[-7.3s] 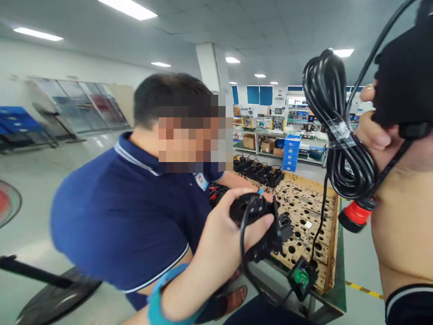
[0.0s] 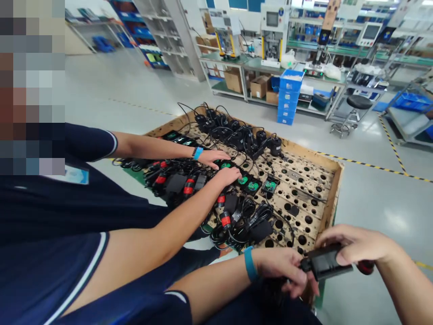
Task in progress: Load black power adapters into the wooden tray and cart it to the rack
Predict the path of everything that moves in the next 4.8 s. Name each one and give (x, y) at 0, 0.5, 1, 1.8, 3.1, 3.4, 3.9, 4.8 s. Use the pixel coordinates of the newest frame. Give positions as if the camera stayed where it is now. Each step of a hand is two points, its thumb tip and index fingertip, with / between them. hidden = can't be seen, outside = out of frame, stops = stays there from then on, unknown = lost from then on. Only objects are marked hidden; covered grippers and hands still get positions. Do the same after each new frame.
black power adapter with coiled cable and red connector: (325, 265) (318, 258) (301, 292) (286, 260) hidden (285, 254) (289, 257) (289, 257)
left hand: (303, 278)/(307, 295) (319, 285)/(307, 290) (288, 257)/(280, 260) (290, 211)/(289, 210) (272, 197)/(273, 181) (273, 199)/(274, 183) (269, 201)/(270, 186) outside/(198, 317)
right hand: (335, 260)/(318, 251) (334, 218)/(325, 212) (312, 252)/(312, 255) (288, 237)/(285, 238) unknown

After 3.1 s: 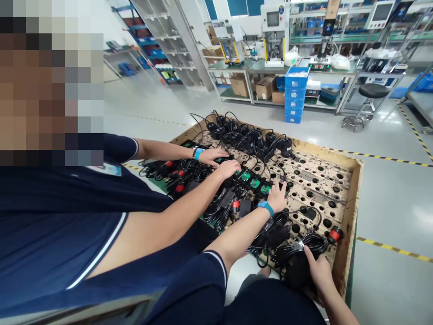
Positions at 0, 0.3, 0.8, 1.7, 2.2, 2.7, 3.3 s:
left hand: (286, 200)/(286, 183) (286, 201)/(286, 184) (283, 203)/(283, 188) outside/(222, 322) outside outside unknown

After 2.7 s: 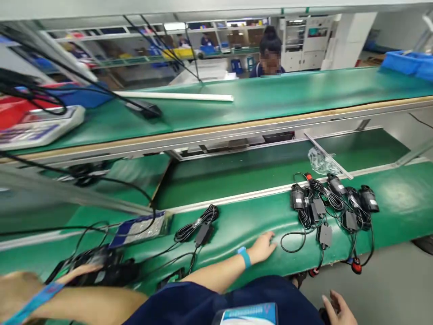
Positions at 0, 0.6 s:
left hand: (275, 243)/(276, 235) (295, 210)/(303, 202)
right hand: (323, 287)/(326, 284) (311, 231)/(324, 225)

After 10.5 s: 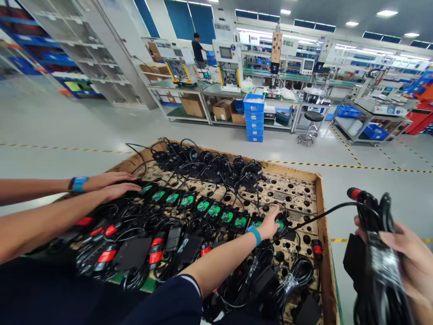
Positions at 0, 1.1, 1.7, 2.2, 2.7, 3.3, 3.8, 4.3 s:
black power adapter with coiled cable and red connector: (372, 253) (293, 200) (287, 203) (281, 188) stops
left hand: (283, 225)/(282, 209) (273, 229)/(272, 214) (273, 229)/(271, 216) (273, 230)/(270, 214) (272, 227)/(273, 213) (270, 228)/(269, 216) (271, 228)/(268, 218) (241, 171)/(240, 170)

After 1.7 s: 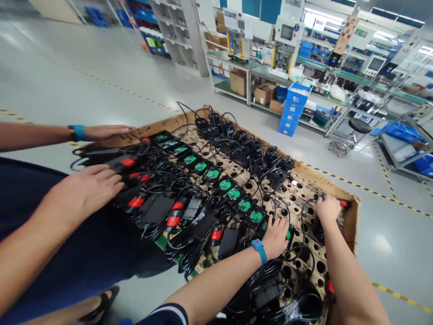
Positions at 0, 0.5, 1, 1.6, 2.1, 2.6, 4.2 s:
black power adapter with coiled cable and red connector: (323, 226) (323, 206) stops
left hand: (289, 241)/(290, 225) (289, 241)/(290, 222) (289, 238)/(294, 222) (286, 237)/(288, 224) (288, 238)/(287, 226) (274, 166)/(273, 163) (236, 305)/(236, 288)
right hand: (319, 198)/(320, 200) (274, 198)/(272, 198) (258, 196)/(256, 192) (270, 168)/(274, 166) (273, 165)/(276, 165) unknown

